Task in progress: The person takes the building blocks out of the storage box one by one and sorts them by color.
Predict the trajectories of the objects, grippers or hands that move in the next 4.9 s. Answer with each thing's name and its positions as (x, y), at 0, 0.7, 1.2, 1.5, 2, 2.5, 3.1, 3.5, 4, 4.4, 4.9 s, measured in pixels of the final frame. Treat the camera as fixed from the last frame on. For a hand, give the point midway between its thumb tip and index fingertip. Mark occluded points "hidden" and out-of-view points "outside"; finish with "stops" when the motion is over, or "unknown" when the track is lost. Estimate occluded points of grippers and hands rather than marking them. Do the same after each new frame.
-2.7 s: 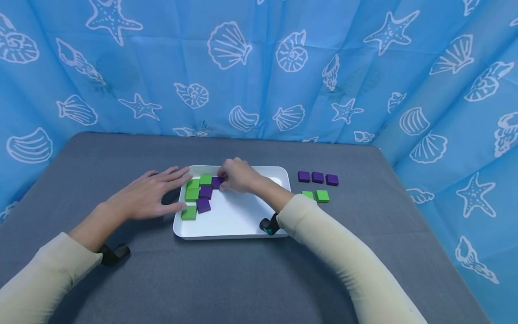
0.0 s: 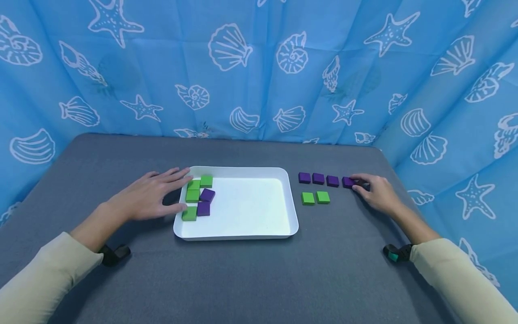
purple square block: (207, 195) (207, 195) (207, 195) (207, 195) (207, 195) (207, 195) (207, 195) (207, 195) (210, 196) (219, 194) (245, 186)
right hand: (357, 181) (356, 182) (344, 168) (316, 161) (269, 171) (240, 187) (218, 193) (214, 194) (217, 193) (227, 194) (253, 186)

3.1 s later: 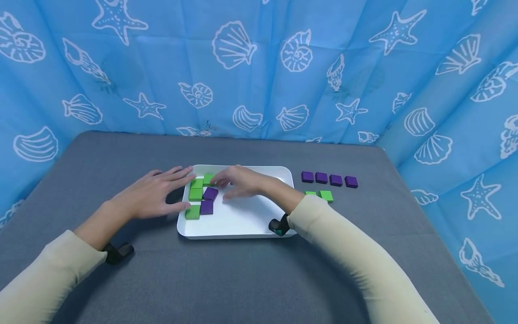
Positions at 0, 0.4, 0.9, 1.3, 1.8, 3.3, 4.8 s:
purple square block: (210, 193) (210, 193) (214, 195) (222, 193) (248, 185) (358, 175) (365, 181)
right hand: (221, 192) (217, 193) (220, 192) (230, 193) (256, 185) (367, 176) (373, 182)

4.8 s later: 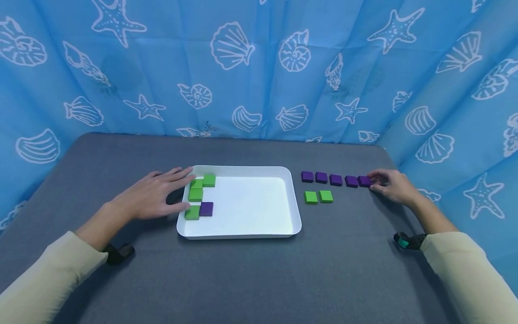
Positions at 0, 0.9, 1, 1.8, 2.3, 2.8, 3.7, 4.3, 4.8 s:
purple square block: (206, 209) (206, 209) (206, 209) (206, 209) (206, 209) (206, 209) (206, 208) (223, 198) (259, 173)
right hand: (374, 182) (331, 156) (320, 155) (245, 185) (222, 202) (212, 207) (212, 206) (228, 195) (264, 172)

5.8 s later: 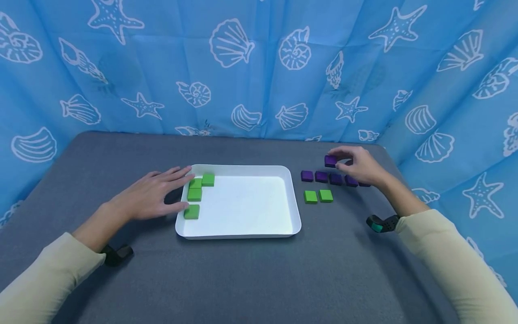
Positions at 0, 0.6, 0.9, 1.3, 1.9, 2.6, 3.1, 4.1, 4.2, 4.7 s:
purple square block: (330, 161) (366, 170) (376, 176) (379, 180) stops
right hand: (337, 160) (373, 170) (383, 175) (387, 179) (385, 179) (376, 165) (321, 152) (228, 188) (225, 192) (209, 206)

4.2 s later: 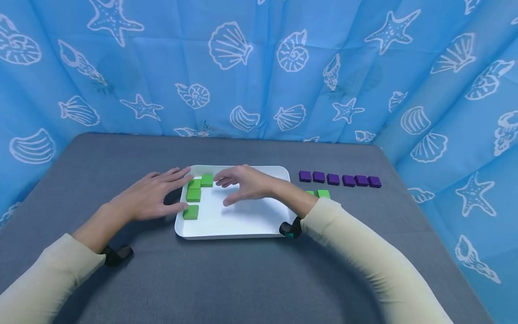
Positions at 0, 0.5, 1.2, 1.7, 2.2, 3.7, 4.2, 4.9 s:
green square block: (191, 212) (191, 212) (191, 212) (191, 213) (192, 212) (289, 187) (325, 179) (339, 193)
right hand: (224, 193) (208, 206) (197, 213) (197, 212) (198, 210) (295, 186) (332, 178) (345, 193)

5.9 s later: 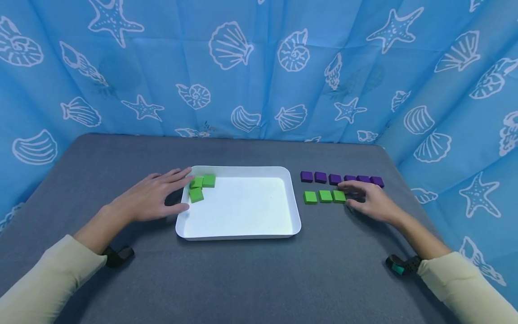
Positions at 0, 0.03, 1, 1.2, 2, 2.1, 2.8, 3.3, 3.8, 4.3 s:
green square block: (209, 181) (209, 181) (209, 181) (209, 181) (209, 182) (209, 182) (209, 185) (208, 185) (212, 188) (241, 181)
right hand: (347, 194) (347, 194) (270, 171) (253, 175) (217, 183) (216, 182) (216, 185) (215, 185) (218, 187) (247, 181)

